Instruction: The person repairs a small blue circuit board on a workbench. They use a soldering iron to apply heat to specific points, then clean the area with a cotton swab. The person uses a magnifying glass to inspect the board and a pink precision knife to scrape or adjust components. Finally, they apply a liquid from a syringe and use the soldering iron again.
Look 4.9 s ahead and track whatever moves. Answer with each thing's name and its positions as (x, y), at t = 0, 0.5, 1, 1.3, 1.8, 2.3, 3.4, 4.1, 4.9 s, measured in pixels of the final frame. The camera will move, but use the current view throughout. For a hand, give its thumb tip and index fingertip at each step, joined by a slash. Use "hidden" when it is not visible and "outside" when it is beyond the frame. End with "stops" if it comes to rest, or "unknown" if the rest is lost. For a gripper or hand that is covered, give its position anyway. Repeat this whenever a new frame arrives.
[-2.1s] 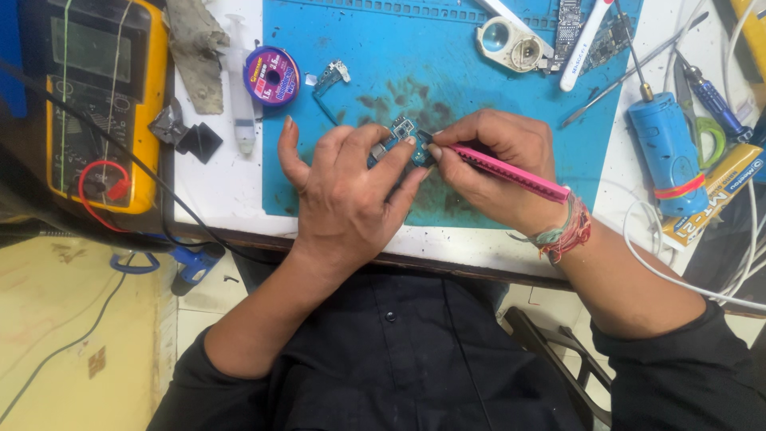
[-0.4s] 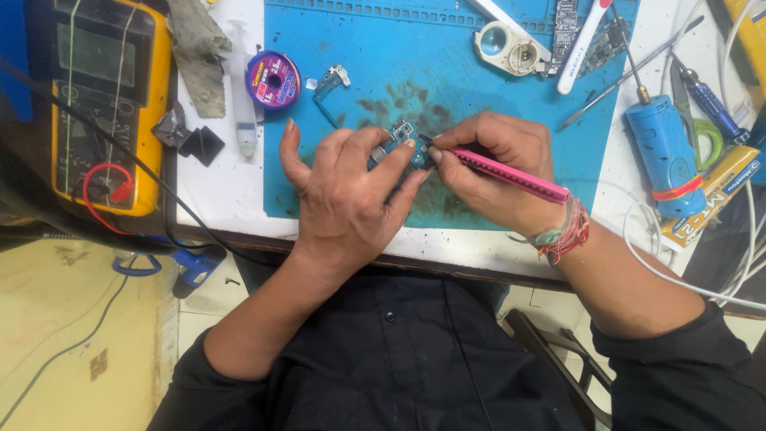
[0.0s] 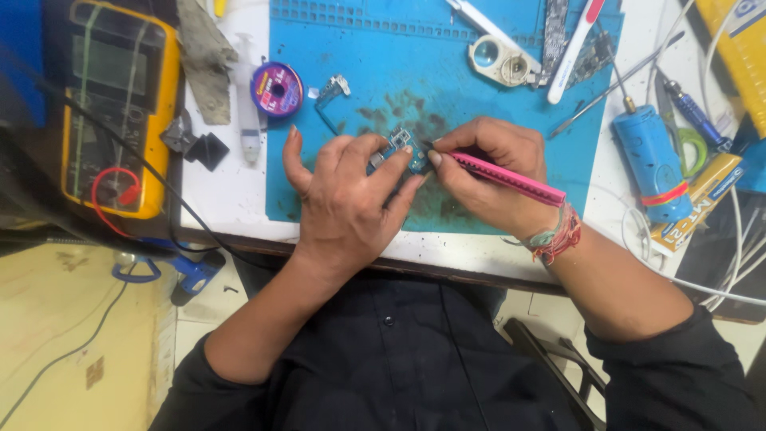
pink precision knife: (497, 174) (499, 193) (521, 158) (521, 162) (522, 163) (505, 173) (492, 186) stops
small blue circuit board: (399, 146) (400, 168) (397, 169) (397, 169) (411, 153) (419, 141) stops
left hand: (416, 183)/(403, 156) (357, 206)/(371, 159) (373, 200)/(395, 146) (374, 193)/(408, 118) (416, 179)/(391, 119) (409, 199)/(385, 158) (405, 195)/(404, 157) stops
right hand: (438, 156)/(444, 147) (459, 157)/(463, 147) (469, 132)/(480, 126) (467, 134)/(478, 129) (469, 136)/(478, 129) (441, 160)/(448, 146) (435, 169)/(443, 161) stops

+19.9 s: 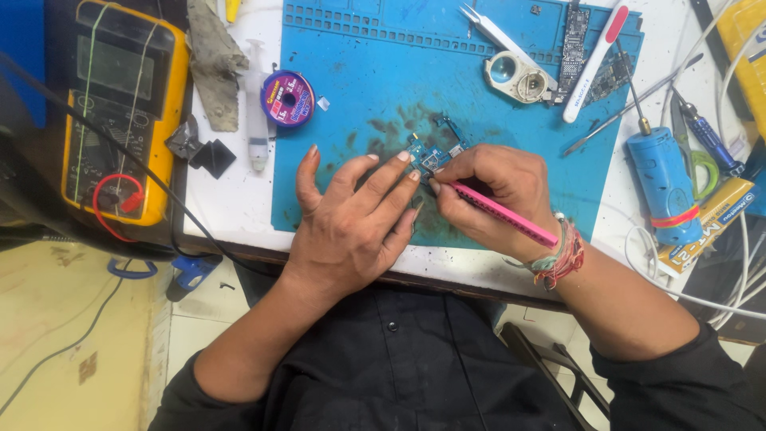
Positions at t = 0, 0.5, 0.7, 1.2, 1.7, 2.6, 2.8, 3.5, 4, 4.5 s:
pink precision knife: (492, 207) (493, 209) (493, 208) (494, 208) (494, 209) (517, 203) (533, 191) (529, 162) (525, 182) (539, 166)
small blue circuit board: (431, 157) (432, 157) (432, 157) (432, 157) (430, 157) (428, 161) (432, 161) (416, 164) (417, 165) (414, 158)
left hand: (411, 210)/(411, 173) (412, 210)/(413, 173) (412, 211)/(412, 174) (411, 211)/(412, 173) (411, 211)/(411, 174) (406, 211)/(405, 163) (401, 194)/(419, 132) (400, 204)/(402, 152) (398, 202)/(405, 138) (405, 198)/(395, 139)
right hand: (441, 188)/(444, 178) (441, 189)/(444, 179) (442, 187)/(444, 179) (442, 188)/(445, 180) (443, 189)/(445, 181) (460, 170)/(469, 162) (475, 157)/(486, 148) (470, 146)/(479, 137) (475, 152)/(483, 145) (483, 134)/(493, 127)

